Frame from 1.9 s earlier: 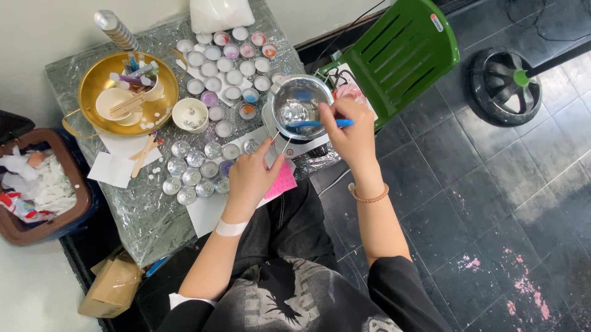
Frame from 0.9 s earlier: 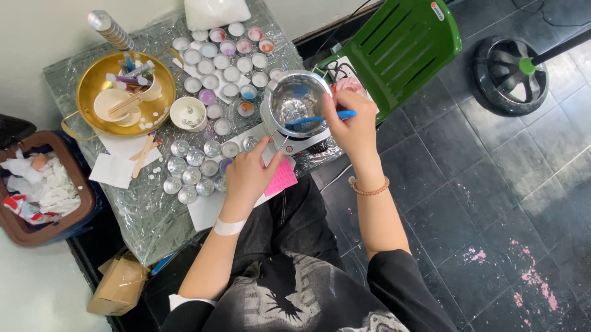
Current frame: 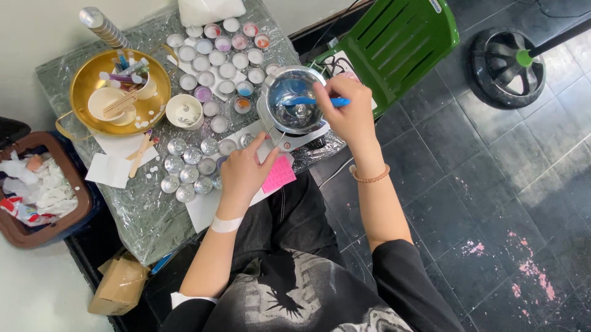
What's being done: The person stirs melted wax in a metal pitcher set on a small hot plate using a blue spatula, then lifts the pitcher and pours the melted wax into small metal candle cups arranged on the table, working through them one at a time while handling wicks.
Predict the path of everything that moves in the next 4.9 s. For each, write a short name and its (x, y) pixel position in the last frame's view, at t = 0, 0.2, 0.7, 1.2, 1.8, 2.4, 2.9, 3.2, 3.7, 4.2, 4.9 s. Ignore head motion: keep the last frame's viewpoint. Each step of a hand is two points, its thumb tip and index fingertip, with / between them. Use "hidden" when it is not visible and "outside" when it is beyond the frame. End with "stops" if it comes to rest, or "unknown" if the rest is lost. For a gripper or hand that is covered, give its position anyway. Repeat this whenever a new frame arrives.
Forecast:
blue spatula: (315, 101) (311, 111) (337, 97) (333, 106) (337, 106) (317, 120) (313, 115) (313, 112) stops
right hand: (315, 85)/(325, 98) (311, 91)/(320, 106) (348, 79)/(348, 86) (346, 92)/(347, 98) (354, 97)/(353, 100) (323, 125)/(325, 125) (320, 125)/(322, 123) (323, 123)/(323, 122) (345, 119)/(340, 115) (342, 122)/(335, 124) (342, 122)/(333, 124)

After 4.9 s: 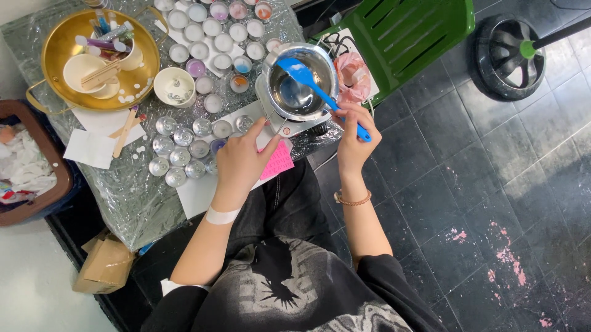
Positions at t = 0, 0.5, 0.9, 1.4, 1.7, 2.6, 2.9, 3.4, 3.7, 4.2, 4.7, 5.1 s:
blue spatula: (324, 97) (321, 101) (329, 105) (324, 98) (332, 105) (327, 110) (326, 111) (335, 100) (342, 106) (350, 110) (345, 110) (331, 109)
right hand: (350, 110)/(340, 111) (329, 96)/(329, 103) (342, 88)/(337, 102) (332, 87)/(333, 100) (339, 88)/(337, 103) (342, 88)/(337, 109) (339, 94)/(333, 111) (354, 92)/(347, 96) (362, 119)/(361, 111) (372, 126)/(371, 120) (358, 96)/(360, 106) (355, 85)/(348, 98)

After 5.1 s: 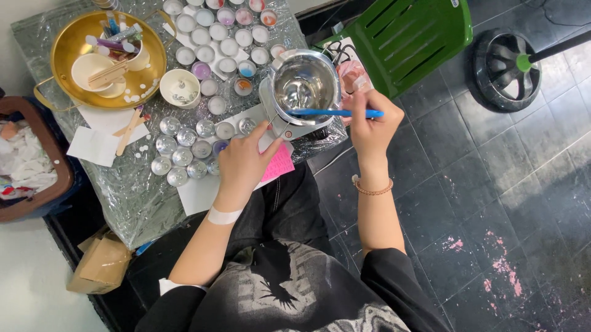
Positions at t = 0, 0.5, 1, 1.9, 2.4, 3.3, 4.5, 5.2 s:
blue spatula: (334, 113) (336, 114) (335, 111) (330, 112) (310, 117) (309, 113) (346, 124) (341, 126)
left hand: (280, 141)/(266, 123) (281, 140)/(267, 123) (281, 142)/(267, 124) (314, 151)/(314, 147) (318, 148)/(323, 160) (317, 151)/(324, 164) (314, 151)/(322, 160) (313, 147)/(317, 158)
right hand: (358, 90)/(351, 102) (358, 95)/(354, 104) (357, 96)/(353, 107) (335, 110)/(340, 113) (306, 130)/(309, 129) (307, 130)/(312, 130) (365, 143)/(366, 138) (347, 153)/(349, 149)

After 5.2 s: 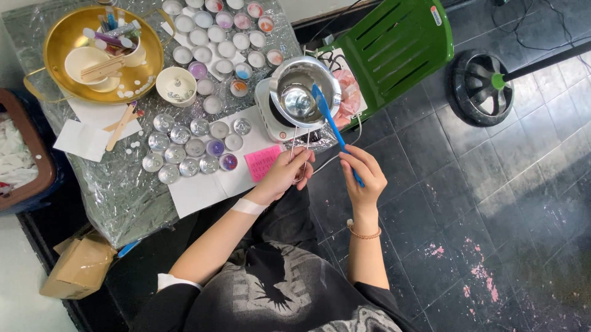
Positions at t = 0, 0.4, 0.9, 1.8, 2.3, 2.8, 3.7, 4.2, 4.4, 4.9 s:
blue spatula: (336, 132) (338, 133) (342, 131) (374, 122) (355, 120) (333, 127) (332, 116) (345, 128) (340, 132) (334, 138)
right hand: (341, 158)/(344, 154) (346, 154)/(347, 151) (370, 145)/(359, 144) (408, 124)/(391, 130) (375, 106)/(367, 120) (350, 123)/(345, 128) (355, 101)/(345, 113) (364, 141)/(358, 144) (355, 153)/(351, 154) (345, 161)/(343, 159)

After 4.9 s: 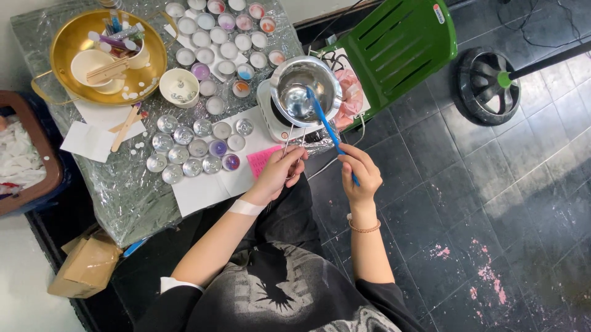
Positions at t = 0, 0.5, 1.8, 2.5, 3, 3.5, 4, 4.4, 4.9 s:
blue spatula: (332, 135) (332, 134) (346, 125) (339, 134) (351, 127) (342, 129) (337, 131) (325, 136) (311, 132)
left hand: (300, 149)/(304, 160) (300, 150)/(305, 160) (301, 149)/(304, 160) (304, 148)/(308, 160) (306, 149)/(310, 154) (301, 150)/(304, 151) (292, 152)/(285, 143) (316, 162)/(317, 159) (311, 149)/(315, 150)
right hand: (343, 157)/(342, 156) (345, 159)/(343, 158) (370, 139)/(370, 144) (355, 153)/(359, 157) (387, 145)/(376, 146) (363, 147)/(359, 147) (347, 151)/(349, 152) (323, 157)/(328, 160) (282, 177)/(306, 164)

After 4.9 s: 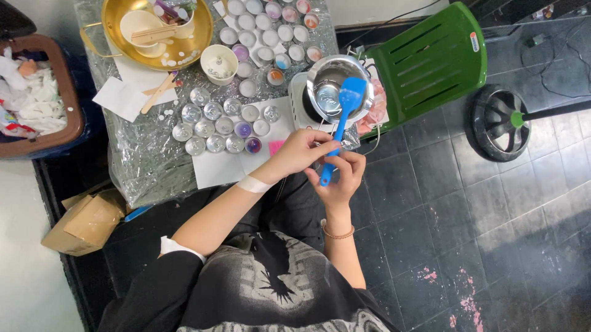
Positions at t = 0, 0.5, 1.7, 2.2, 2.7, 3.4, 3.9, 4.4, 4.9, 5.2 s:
blue spatula: (340, 129) (333, 124) (142, 154) (154, 148) (152, 145) stops
metal pitcher with wire handle: (340, 89) (340, 89) (321, 83) (263, 92) (259, 105) (253, 109) (252, 110) (248, 111) stops
left hand: (335, 146)/(338, 148) (325, 138)/(328, 142) (143, 177)/(136, 181) (162, 170)/(148, 166) (160, 165)/(146, 162) (164, 160)/(151, 154) (162, 162)/(148, 155) (166, 164)/(146, 153) stops
right hand: (304, 167)/(330, 159) (356, 148)/(328, 141) (327, 134)/(321, 134) (283, 148)/(280, 148) (283, 158)/(282, 158) (279, 160)/(281, 158) stops

